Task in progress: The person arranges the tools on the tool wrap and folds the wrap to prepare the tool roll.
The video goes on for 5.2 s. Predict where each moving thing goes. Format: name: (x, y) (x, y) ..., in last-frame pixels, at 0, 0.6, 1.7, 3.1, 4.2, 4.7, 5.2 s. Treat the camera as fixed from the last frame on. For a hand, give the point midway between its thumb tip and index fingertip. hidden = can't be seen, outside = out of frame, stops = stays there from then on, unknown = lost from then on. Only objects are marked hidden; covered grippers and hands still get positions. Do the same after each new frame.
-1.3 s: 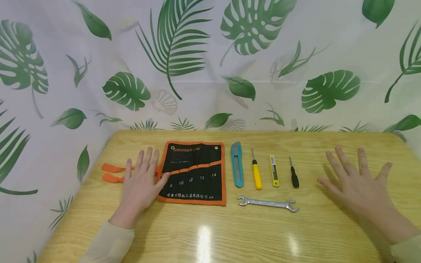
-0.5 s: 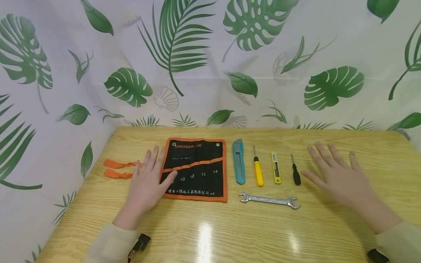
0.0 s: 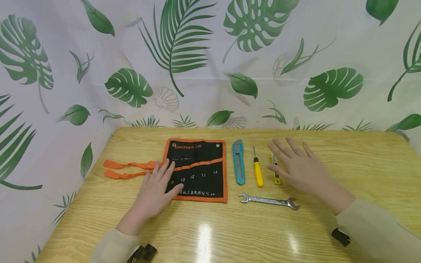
black and orange tool wrap: (194, 169) (194, 169) (194, 169) (188, 170) stops
right hand: (270, 153) (240, 147) (223, 152) (225, 164) unknown

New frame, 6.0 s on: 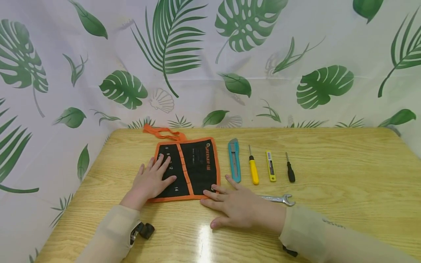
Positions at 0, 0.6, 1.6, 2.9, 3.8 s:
silver open-end wrench: (270, 198) (270, 198) (270, 198) (270, 198) (252, 203)

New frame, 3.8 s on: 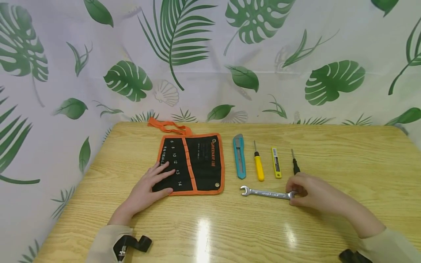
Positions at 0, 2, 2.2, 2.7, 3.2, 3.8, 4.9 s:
silver open-end wrench: (268, 194) (264, 177) (261, 176) (248, 175) (230, 178) (220, 170) (221, 181)
right hand: (288, 192) (281, 175) (279, 173) (266, 172) (249, 172) (237, 171) (242, 178)

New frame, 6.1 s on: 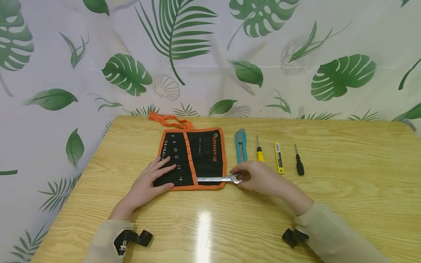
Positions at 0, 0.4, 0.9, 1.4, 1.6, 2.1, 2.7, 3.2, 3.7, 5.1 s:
silver open-end wrench: (214, 179) (209, 178) (205, 178) (204, 178) (203, 179) stops
right hand: (239, 176) (233, 175) (228, 175) (224, 174) (220, 176) (212, 178) (207, 178) (207, 178) (210, 175) (238, 136)

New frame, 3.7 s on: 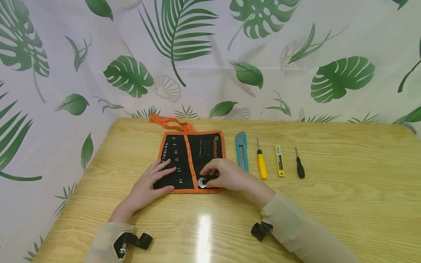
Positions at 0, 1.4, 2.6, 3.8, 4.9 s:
teal utility knife: (242, 153) (242, 155) (245, 154) (246, 151) (233, 154)
right hand: (210, 176) (239, 138) (237, 138) (238, 133) (244, 132)

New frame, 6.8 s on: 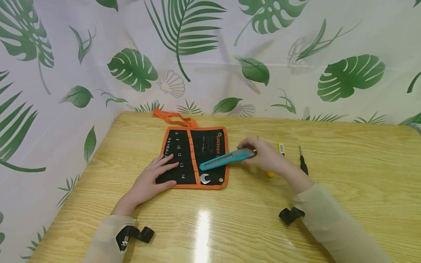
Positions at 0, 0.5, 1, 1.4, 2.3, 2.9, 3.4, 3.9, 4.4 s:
teal utility knife: (226, 159) (224, 161) (223, 162) (218, 162) (212, 163) (210, 164) (208, 164) (206, 165) (204, 165)
right hand: (244, 154) (242, 158) (245, 157) (240, 158) (232, 161) (225, 161) (222, 162) (219, 162) (215, 163)

